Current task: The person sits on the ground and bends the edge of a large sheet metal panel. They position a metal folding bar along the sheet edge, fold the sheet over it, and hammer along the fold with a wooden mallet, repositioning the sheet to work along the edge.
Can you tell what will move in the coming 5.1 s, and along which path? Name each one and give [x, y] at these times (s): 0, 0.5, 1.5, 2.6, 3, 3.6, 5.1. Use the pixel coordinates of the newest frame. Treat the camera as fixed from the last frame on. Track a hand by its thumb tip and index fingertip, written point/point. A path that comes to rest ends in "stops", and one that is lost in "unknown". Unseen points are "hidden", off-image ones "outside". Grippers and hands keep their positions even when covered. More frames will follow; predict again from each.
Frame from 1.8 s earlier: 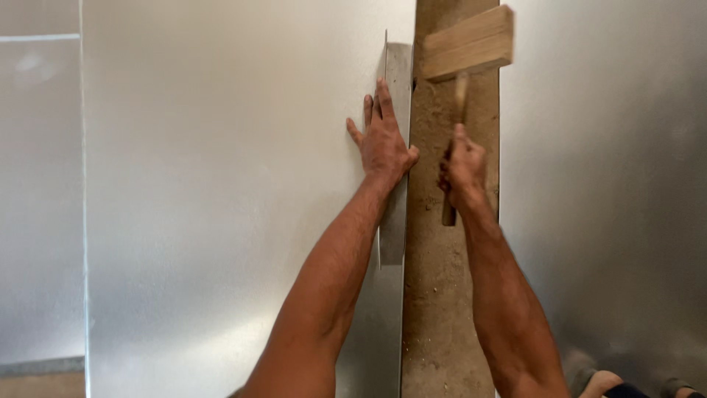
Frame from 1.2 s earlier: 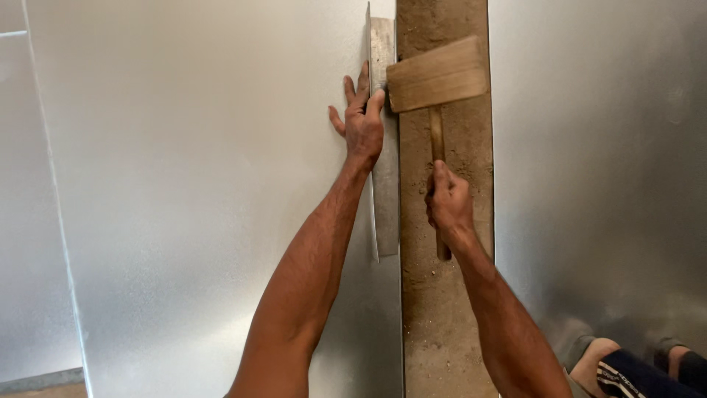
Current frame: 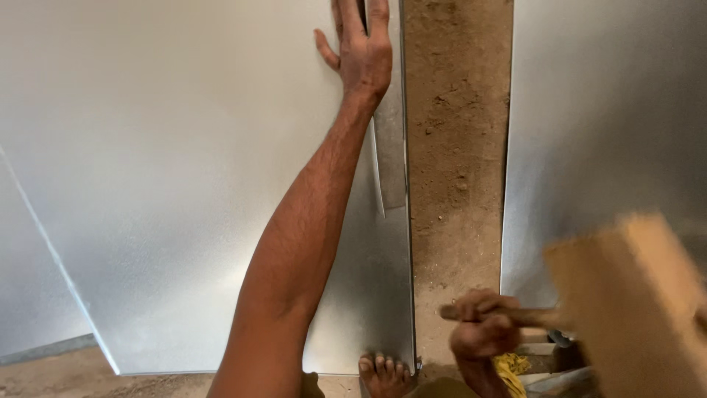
wooden mallet: [619, 310] [585, 275] [600, 43] outside [541, 77] [580, 131] outside
metal folding bar: [391, 102] [391, 103] [389, 71] [389, 70] [387, 72] outside outside
left hand: [378, 4]/outside [382, 4]/outside [384, 2]/outside [392, 18]/outside outside [311, 60]/outside outside
right hand: [485, 294]/[469, 297] [458, 273]/[451, 276] [466, 148]/[451, 178] [469, 41]/[450, 83] [481, 185]/[453, 214] [591, 211]/[593, 194] outside

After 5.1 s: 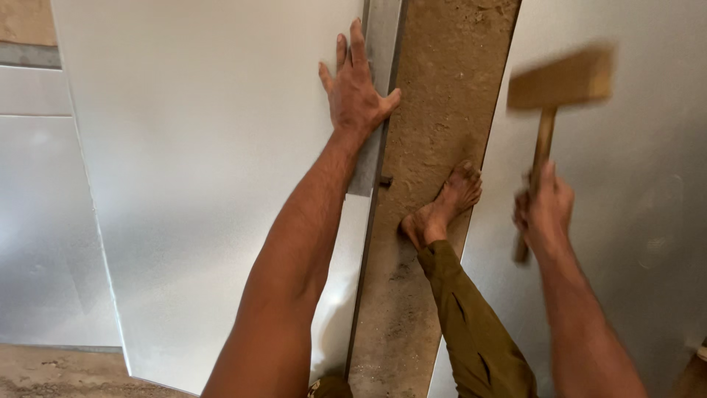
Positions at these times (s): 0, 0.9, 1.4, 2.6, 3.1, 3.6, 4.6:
wooden mallet: [558, 84] [527, 5] [543, 78] [536, 283] [513, 267] [482, 181] [476, 89]
metal folding bar: [378, 77] [385, 85] [389, 98] hidden hidden [398, 127] [398, 93]
left hand: [403, 90]/[357, 18] [405, 90]/[362, 22] [391, 62]/[380, 29] unknown
right hand: [549, 170]/[524, 188] [457, 85]/[443, 121] [449, 155]/[429, 175] [431, 290]/[413, 290] [406, 284]/[399, 288] [417, 253]/[409, 268] [459, 180]/[439, 197]

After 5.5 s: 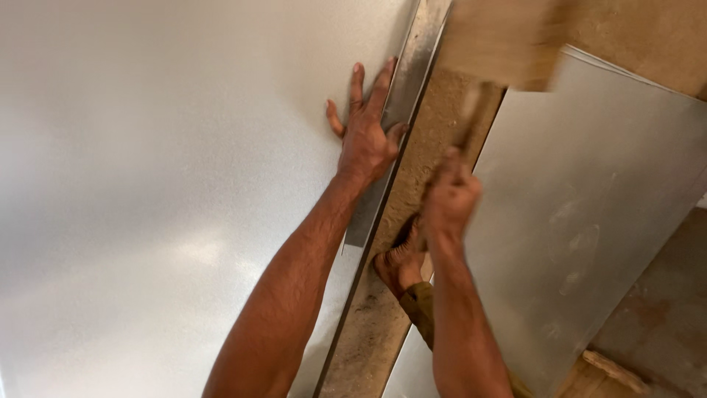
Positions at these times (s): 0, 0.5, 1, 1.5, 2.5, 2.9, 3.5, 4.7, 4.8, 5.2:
wooden mallet: [499, 46] [627, 162] [565, 131] [492, 119] outside [579, 5] outside outside outside [515, 12]
metal folding bar: [401, 108] [399, 109] [401, 124] [409, 100] [452, 13] [454, 5] [454, 2] [437, 7] stops
left hand: [408, 129]/[390, 64] [396, 105]/[388, 66] [380, 96]/[375, 55] [361, 98]/[369, 11] [427, 48]/outside [424, 52]/outside [427, 54]/outside [419, 15]/outside [426, 6]/outside outside
right hand: [451, 166]/[429, 194] [500, 195]/[469, 201] [483, 201]/[447, 217] [391, 187]/[403, 204] [510, 106]/[474, 126] [460, 103]/[437, 133] [472, 54]/[444, 84] [495, 94]/[469, 122] [507, 111]/[480, 136] [463, 148]/[444, 168]

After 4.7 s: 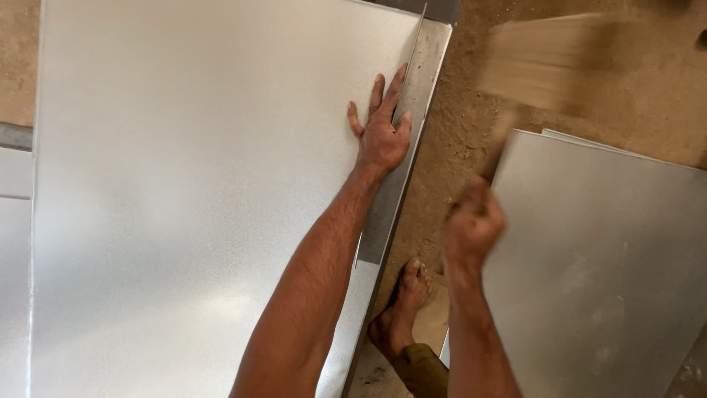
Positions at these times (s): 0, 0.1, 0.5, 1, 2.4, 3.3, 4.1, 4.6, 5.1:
wooden mallet: [541, 66] [629, 157] [468, 138] [400, 292] [471, 387] outside stops
metal folding bar: [405, 135] [406, 136] [402, 137] [386, 180] outside outside outside stops
large sheet metal panel: [204, 243] [204, 243] [204, 243] [204, 243] [204, 243] [245, 250] [224, 348] outside outside
left hand: [407, 120]/[401, 71] [412, 114]/[403, 73] [416, 101]/[407, 69] [406, 107]/[395, 50] [287, 323]/[292, 292] outside outside outside outside
right hand: [471, 188]/[453, 209] [481, 204]/[464, 222] [446, 235]/[434, 249] [398, 364]/[361, 378] outside outside outside outside outside

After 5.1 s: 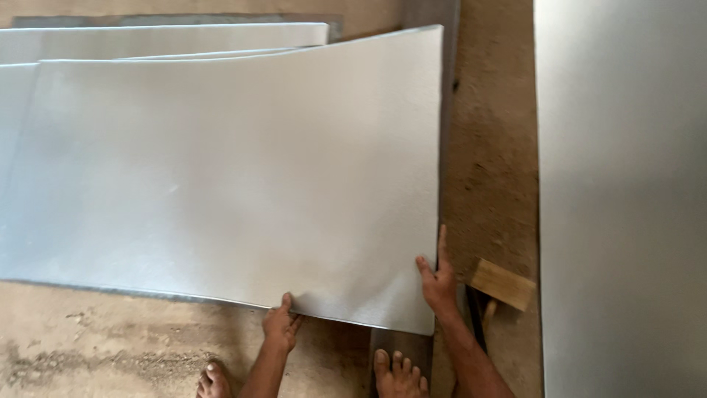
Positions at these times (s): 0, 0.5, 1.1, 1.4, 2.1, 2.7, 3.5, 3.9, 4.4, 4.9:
wooden mallet: [500, 285] [500, 285] [500, 285] [500, 285] [532, 379] [478, 376] outside [476, 396] [486, 179] [537, 192]
metal folding bar: [473, 321] [473, 321] [489, 370] [433, 229] [431, 261] [432, 275] [432, 280] [429, 269] [426, 254] [428, 254]
large sheet metal panel: [226, 177] [252, 188] [312, 244] stops
left hand: [286, 290]/[289, 298] [283, 313]/[285, 321] [412, 256]/[413, 247] [435, 239]/[413, 194] [460, 303]/[443, 237] [440, 283]/[452, 243] [443, 285]/[449, 242] [441, 288]/[443, 239] [446, 237]/[421, 176] [447, 237]/[422, 177]
right hand: [420, 258]/[446, 227] [423, 301]/[438, 282] [499, 374]/[503, 383] [524, 312]/[528, 303] outside outside [385, 393]/outside outside [485, 248]/[470, 268] [479, 260]/[473, 273]

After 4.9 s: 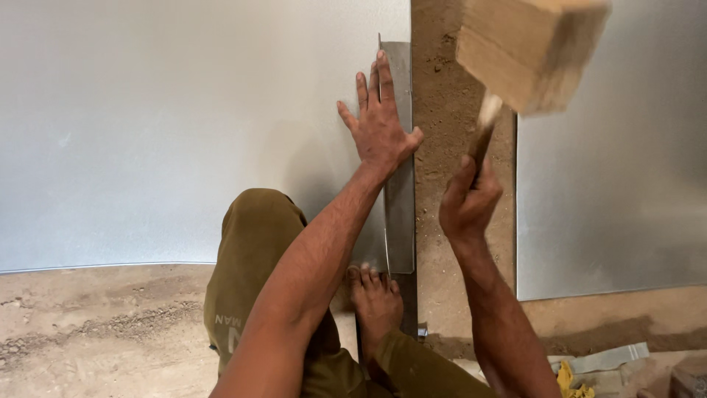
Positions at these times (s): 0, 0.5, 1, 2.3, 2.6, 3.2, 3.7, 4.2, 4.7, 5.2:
wooden mallet: [525, 55] [478, 87] [539, 163] [509, 262] [498, 276] [498, 279] [551, 263] [601, 195] [543, 64] [601, 73]
left hand: [416, 131]/[379, 57] [421, 180]/[378, 113] [399, 150]/[379, 113] [427, 172]/[409, 118] [425, 168]/[410, 118] [400, 138]/[385, 108] [397, 140]/[384, 111] [399, 142]/[383, 110] [431, 166]/[379, 108] [405, 172]/[376, 133]
right hand: [457, 153]/[449, 169] [473, 177]/[457, 202] [465, 223]/[454, 241] [468, 325]/[454, 335] [395, 304]/[394, 291] [402, 284]/[405, 281] [456, 272]/[447, 287] [481, 232]/[459, 241] [479, 178]/[462, 204] [515, 153]/[475, 179]

